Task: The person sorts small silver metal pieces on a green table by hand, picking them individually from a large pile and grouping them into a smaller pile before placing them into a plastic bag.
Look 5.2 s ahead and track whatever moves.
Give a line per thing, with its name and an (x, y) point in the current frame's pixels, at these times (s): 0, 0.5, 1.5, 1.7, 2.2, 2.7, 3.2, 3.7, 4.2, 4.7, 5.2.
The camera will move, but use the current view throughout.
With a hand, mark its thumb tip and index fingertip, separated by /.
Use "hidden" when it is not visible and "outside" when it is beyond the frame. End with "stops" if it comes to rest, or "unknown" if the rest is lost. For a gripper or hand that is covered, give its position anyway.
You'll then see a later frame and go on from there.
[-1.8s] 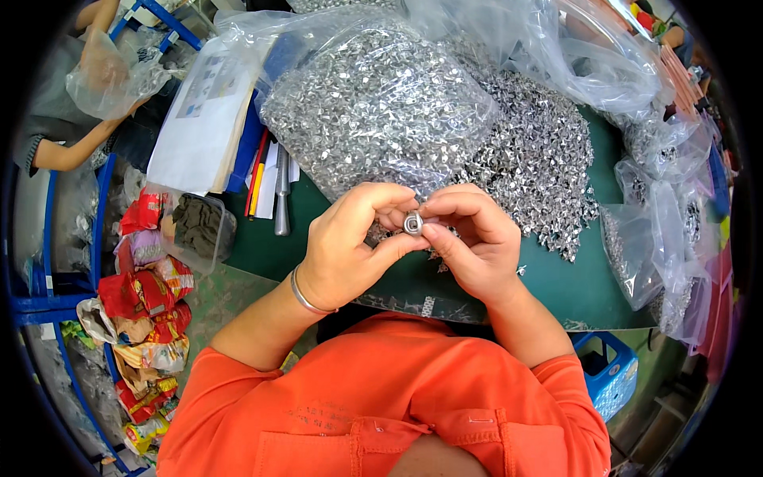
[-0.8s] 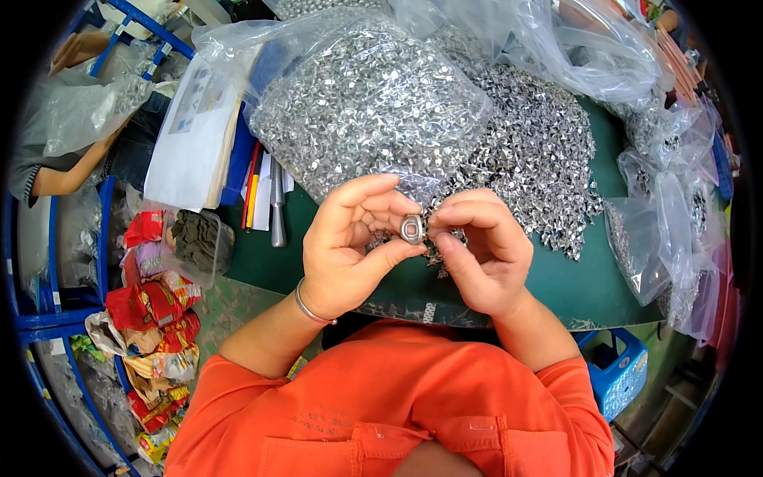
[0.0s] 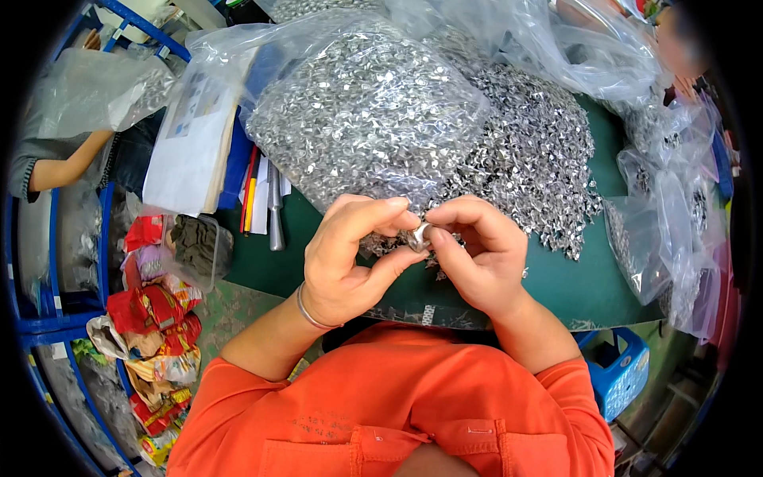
white paper slip marked 47: hidden hidden hidden hidden hidden (388, 229) (404, 211) (426, 207) (381, 189) (272, 134) (121, 150)
clear plastic bag of metal rings: (105, 93) (105, 93) (161, 99) (159, 100) (148, 116) (140, 125) stops
left hand: (415, 252)/(402, 197) (426, 258)/(413, 198) (150, 101)/(163, 92) (186, 112)/(189, 109) (151, 93)/(151, 103) (359, 229)/(377, 223) (388, 206)/(388, 192) (393, 218)/(391, 201) (347, 189)/(349, 172) (234, 144)/(244, 136) (99, 173)/(93, 166)
right hand: (429, 230)/(426, 215) (426, 235)/(416, 226) (442, 224)/(435, 217) (443, 224)/(437, 217) (433, 227)/(427, 221) (409, 230)/(398, 191) (425, 221)/(427, 183) (444, 201)/(449, 175) (464, 185)/(464, 172) (547, 326)/(553, 313) (497, 263)/(499, 249)

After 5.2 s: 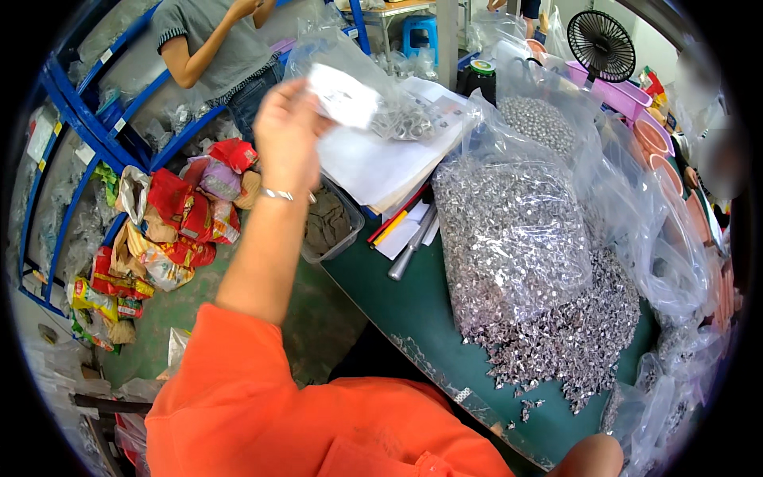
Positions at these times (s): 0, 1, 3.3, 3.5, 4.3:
white paper slip marked 47: (343, 97) (378, 185) hidden hidden hidden
left hand: (311, 91)/(308, 80) (391, 176)/(399, 149) (432, 330)/(443, 325) stops

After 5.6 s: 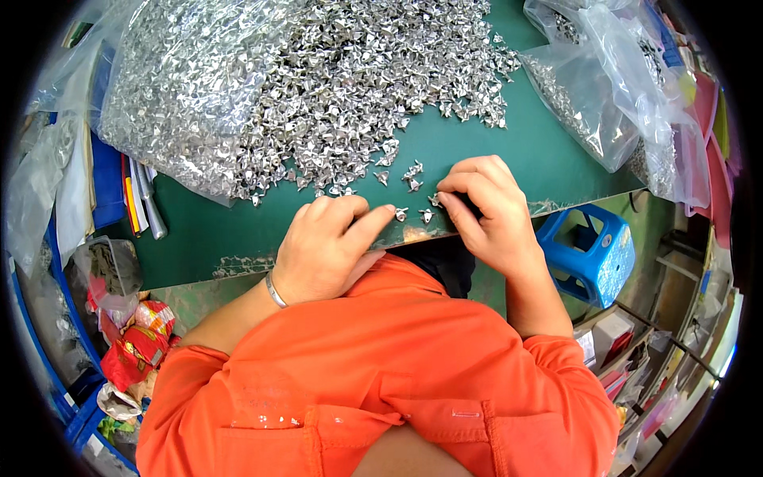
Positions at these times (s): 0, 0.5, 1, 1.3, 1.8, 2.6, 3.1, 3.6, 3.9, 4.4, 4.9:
small silver metal piece: (435, 200) (437, 206) (408, 206) stops
small silver metal piece: (426, 216) (426, 216) (426, 216) (430, 209) (438, 196) (438, 196) (414, 213) stops
small silver metal piece: hidden hidden hidden hidden hidden hidden hidden hidden (434, 170) (428, 168) (427, 218)
right hand: (443, 197)/(445, 188) (442, 201)/(440, 191) (436, 214)/(436, 203) (430, 209)/(435, 200) (472, 190)/(466, 181) (470, 187)/(468, 178) (423, 214)/(422, 203) (431, 193)/(430, 184) (446, 205)/(443, 198) (433, 175)/(433, 157) (430, 163)/(429, 154)

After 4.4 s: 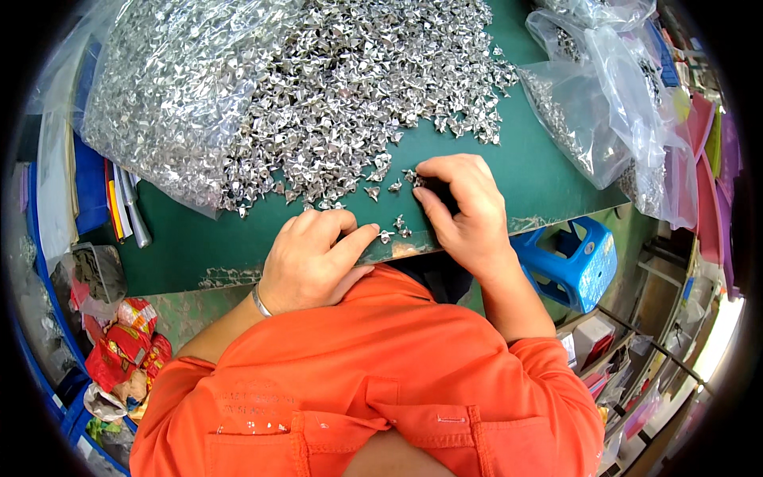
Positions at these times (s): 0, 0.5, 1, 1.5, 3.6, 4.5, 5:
small silver metal piece: (418, 181) (415, 232) (415, 232) (415, 232) hidden hidden hidden
right hand: (423, 189)/(425, 172) (421, 176)/(421, 168) (431, 171)/(432, 161) (398, 197)/(398, 185) (416, 203)/(415, 191) (441, 172)/(441, 161) (436, 177)/(439, 167)

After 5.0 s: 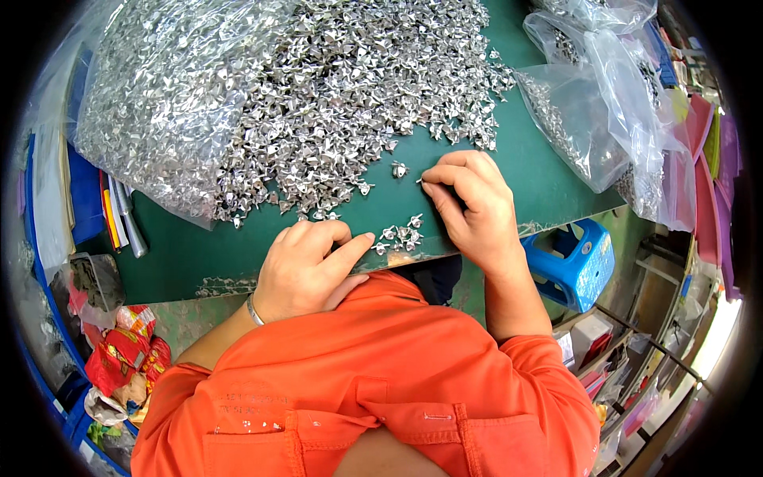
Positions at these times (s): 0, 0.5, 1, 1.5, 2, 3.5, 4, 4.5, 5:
small silver metal piece: (398, 169) (403, 176) (398, 179) (398, 179) (398, 179) (398, 179) (398, 179) (406, 226) hidden
right hand: (431, 184)/(435, 175) (412, 186)/(419, 170) (415, 176)/(416, 165) (436, 187)/(437, 169) (429, 192)/(430, 182) (414, 184)/(406, 172) (456, 163)/(453, 155) (413, 214)/(415, 204) (425, 181)/(426, 176)

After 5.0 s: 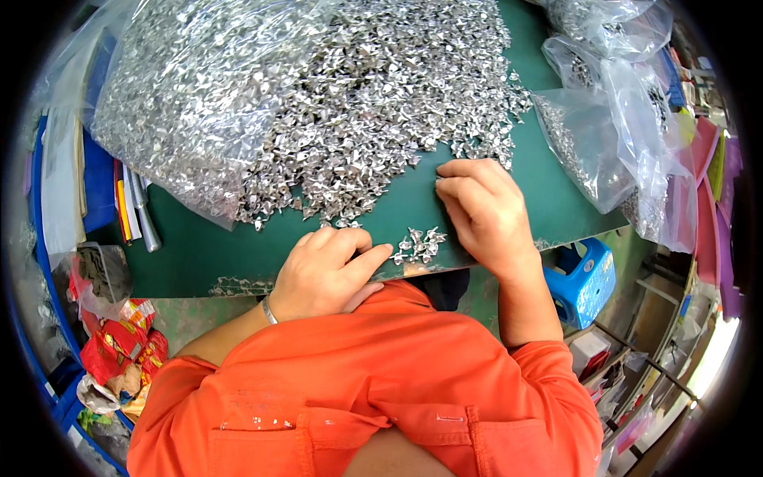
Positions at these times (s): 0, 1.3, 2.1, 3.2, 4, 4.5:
left hand: (372, 289)/(388, 249) (366, 286)/(383, 250) (367, 286)/(385, 251) (367, 285)/(383, 251) (368, 286)/(386, 249) (386, 263)/(406, 232)
right hand: (442, 195)/(444, 190) (525, 157)/(513, 134) (483, 195)/(483, 174) (480, 189)/(484, 182) (446, 175)/(450, 166) (447, 188)/(443, 177)

